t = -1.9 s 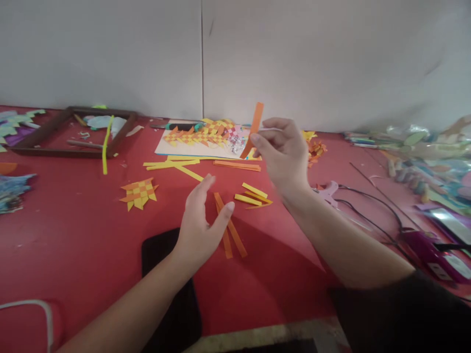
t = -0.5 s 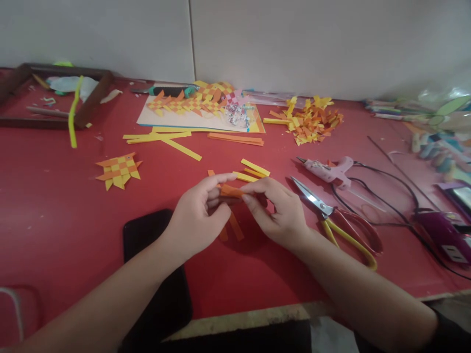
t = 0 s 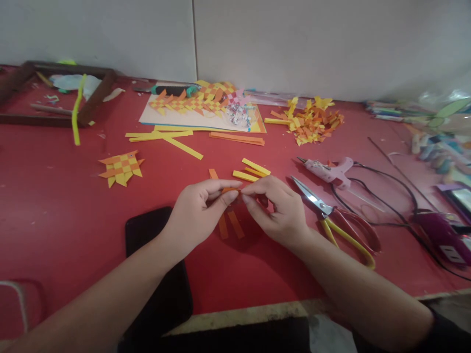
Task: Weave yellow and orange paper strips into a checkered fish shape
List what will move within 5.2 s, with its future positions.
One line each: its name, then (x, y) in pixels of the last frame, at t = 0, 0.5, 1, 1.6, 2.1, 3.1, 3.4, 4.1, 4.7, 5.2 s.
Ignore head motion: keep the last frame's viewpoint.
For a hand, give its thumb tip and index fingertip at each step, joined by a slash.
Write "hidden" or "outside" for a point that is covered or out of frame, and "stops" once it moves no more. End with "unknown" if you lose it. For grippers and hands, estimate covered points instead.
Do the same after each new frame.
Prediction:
orange paper strip: (231, 190) (237, 188) (236, 188) (236, 185) (224, 167) (237, 216) stops
orange paper strip: (223, 225) (223, 225) (223, 225) (223, 225) (223, 225) (252, 182) (242, 188) (244, 189) (243, 188) (240, 185)
left hand: (241, 191)/(244, 187) (237, 182)/(234, 173) (235, 183)/(234, 177) (232, 179)/(229, 179) (211, 160)/(207, 162) (238, 206)/(228, 188) (242, 191)/(232, 182) (240, 190)/(232, 179) (235, 185)/(230, 176) (232, 182)/(224, 177)
right hand: (248, 196)/(243, 196) (247, 196)/(247, 192) (250, 192)/(255, 194) (252, 188)/(259, 184) (248, 193)/(247, 188) (263, 178)/(270, 173) (253, 186)/(260, 184) (248, 191)/(260, 189) (254, 185)/(259, 183) (252, 183)/(266, 183)

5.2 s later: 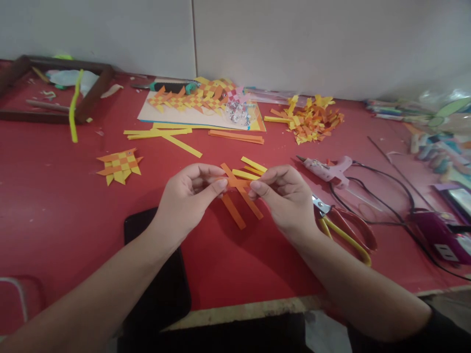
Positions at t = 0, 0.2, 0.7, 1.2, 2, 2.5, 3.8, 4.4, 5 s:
orange paper strip: (238, 183) (238, 185) (235, 191) (242, 191) (237, 180) (244, 178) (224, 195) hidden hidden
orange paper strip: (244, 192) (244, 192) (244, 192) (244, 192) (244, 192) (244, 192) (228, 186) (243, 188) (235, 188)
left hand: (231, 180)/(223, 175) (229, 181)/(222, 176) (227, 203)/(234, 186) (230, 181)/(226, 172) (224, 172)/(218, 168) (230, 181)/(220, 166) (218, 201)/(226, 194) (245, 206)/(233, 164) (230, 178)/(228, 177)
right hand: (251, 181)/(264, 182) (250, 183)/(253, 181) (246, 194)/(237, 188) (245, 197)/(247, 188) (254, 180)/(265, 180) (266, 174)/(274, 175) (248, 196)/(226, 184) (258, 183)/(266, 173) (245, 196)/(249, 182)

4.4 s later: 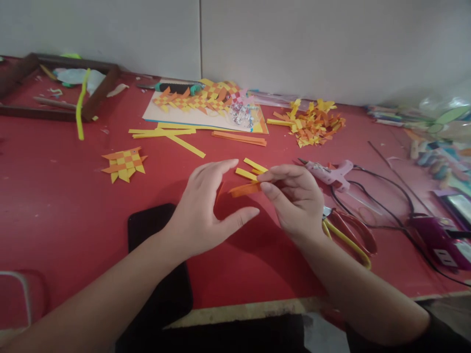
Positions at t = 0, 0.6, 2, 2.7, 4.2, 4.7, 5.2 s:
orange paper strip: (247, 188) (239, 188) (241, 184) (242, 184) (236, 206) (218, 189) (215, 191)
yellow paper strip: (255, 165) (255, 165) (255, 165) (255, 165) (257, 166) (247, 180) (243, 199)
yellow paper strip: (247, 174) (247, 174) (247, 174) (247, 174) (247, 174) (243, 187) (242, 203)
yellow paper strip: (257, 172) (257, 172) (257, 172) (257, 172) (266, 176) (248, 183) (242, 199)
left hand: (248, 206)/(237, 165) (234, 178)/(232, 177) (232, 178)/(226, 175) (233, 179)/(224, 178) (238, 214)/(241, 189) (207, 186)/(214, 173) (232, 200)/(237, 196)
right hand: (261, 184)/(269, 174) (248, 197)/(253, 182) (254, 184)/(260, 181) (258, 183)/(263, 180) (266, 176)/(264, 174) (259, 187)/(249, 182) (257, 196)/(247, 191)

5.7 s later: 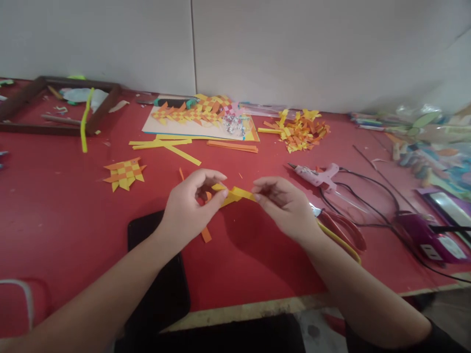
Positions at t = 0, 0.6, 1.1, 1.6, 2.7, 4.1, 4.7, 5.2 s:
yellow paper strip: (244, 194) (253, 221) (252, 221) (241, 218) (240, 227) (238, 212) (238, 219) (239, 214)
yellow paper strip: (230, 199) (231, 217) (233, 220) (232, 209) (231, 218) (230, 219) (229, 216) (227, 212)
yellow paper strip: (220, 188) (226, 203) (226, 203) (226, 203) (226, 203) (226, 203) (238, 190) (277, 182)
left hand: (224, 190)/(222, 182) (231, 205)/(229, 191) (231, 211)/(222, 217) (220, 234)/(234, 233) (235, 243)/(236, 236) (234, 239)/(237, 236) (230, 240)/(239, 230) (237, 235)/(244, 233)
right hand: (256, 195)/(253, 186) (258, 214)/(240, 195) (254, 212)/(248, 209) (244, 211)/(241, 212) (239, 222)/(238, 223) (246, 200)/(241, 175) (255, 194)/(253, 173) (277, 182)/(288, 171)

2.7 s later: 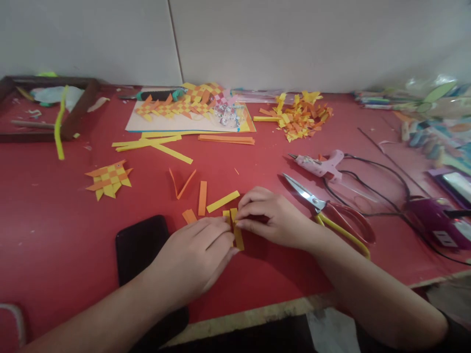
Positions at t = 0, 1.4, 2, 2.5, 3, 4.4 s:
yellow paper strip: (238, 228) (235, 212) (236, 219) (235, 216) (232, 215) (228, 213)
yellow paper strip: (227, 220) (227, 220) (226, 216) (223, 214) (222, 214) (228, 245)
yellow paper strip: (223, 201) (223, 201) (234, 187) (275, 179) (244, 244) (250, 227)
left hand: (233, 246)/(234, 238) (232, 243)/(236, 237) (229, 243)/(238, 230) (234, 240)/(241, 237) (238, 244)/(228, 240) (230, 236)/(235, 227)
right hand: (237, 222)/(236, 224) (243, 197)/(237, 171) (253, 191)/(249, 168) (276, 178)/(288, 164) (248, 237)/(252, 229) (248, 205)/(246, 208)

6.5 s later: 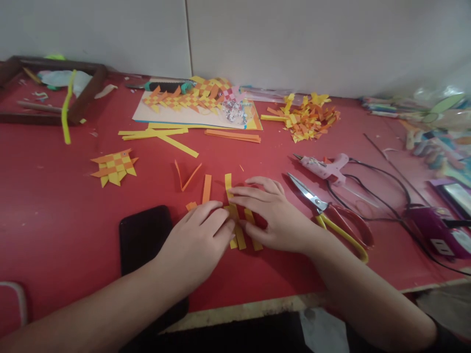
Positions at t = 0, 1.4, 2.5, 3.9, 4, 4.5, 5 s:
orange paper strip: (207, 188) (207, 188) (207, 188) (207, 188) (207, 188) (205, 167) (240, 222)
left hand: (227, 230)/(231, 222) (225, 232)/(230, 225) (225, 234)/(234, 218) (216, 210)/(201, 193) (212, 205)/(203, 188) (195, 177)/(198, 179) (213, 225)/(241, 224)
right hand: (244, 220)/(228, 202) (243, 212)/(234, 214) (245, 209)/(233, 190) (254, 195)/(244, 182) (255, 195)/(244, 182) (261, 192)/(250, 182) (246, 224)/(241, 202)

